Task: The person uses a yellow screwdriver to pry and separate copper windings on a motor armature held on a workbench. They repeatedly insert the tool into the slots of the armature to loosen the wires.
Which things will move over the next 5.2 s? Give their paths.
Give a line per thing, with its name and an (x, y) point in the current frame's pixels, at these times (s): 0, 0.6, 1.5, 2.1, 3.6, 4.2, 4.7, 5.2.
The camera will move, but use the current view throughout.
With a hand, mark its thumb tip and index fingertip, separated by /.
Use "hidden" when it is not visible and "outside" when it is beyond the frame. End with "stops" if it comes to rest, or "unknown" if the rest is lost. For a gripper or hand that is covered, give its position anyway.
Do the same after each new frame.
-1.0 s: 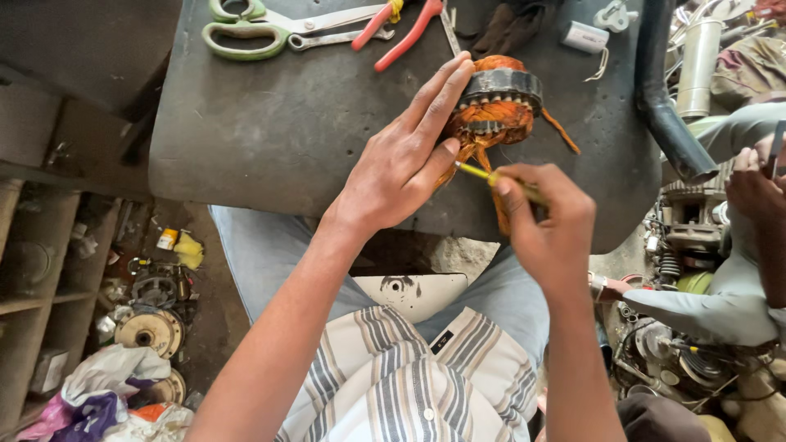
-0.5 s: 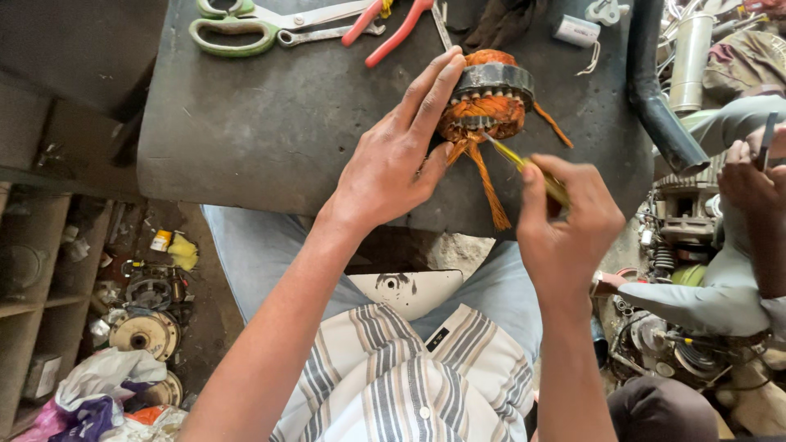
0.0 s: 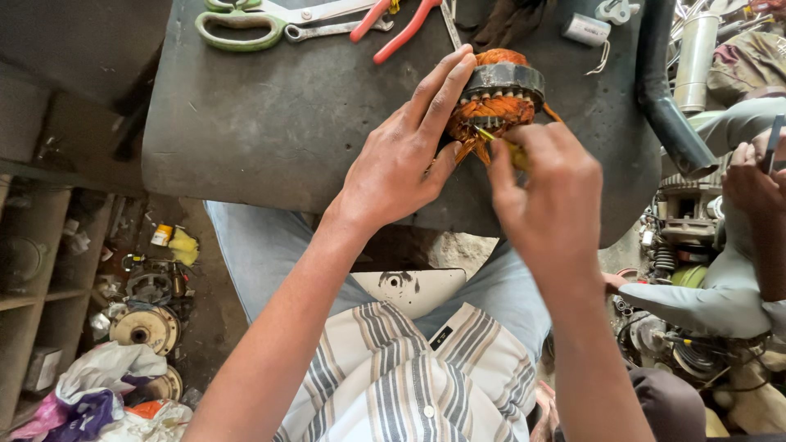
yellow screwdriver: (511, 151) (513, 162) (490, 185) (526, 155) (518, 176) (509, 164) (522, 169) (516, 170)
left hand: (450, 154)/(462, 61) (451, 152)/(458, 58) (457, 141)/(462, 59) (461, 154)/(460, 58) (462, 158)/(466, 60) (471, 150)/(473, 56) (472, 154)/(480, 57) (471, 164)/(481, 61)
right hand: (497, 144)/(508, 142) (528, 155)/(512, 164) (490, 185)/(495, 173) (523, 156)/(533, 145) (533, 173)/(521, 178) (518, 159)/(518, 162) (527, 167)/(529, 165) (519, 166)/(522, 164)

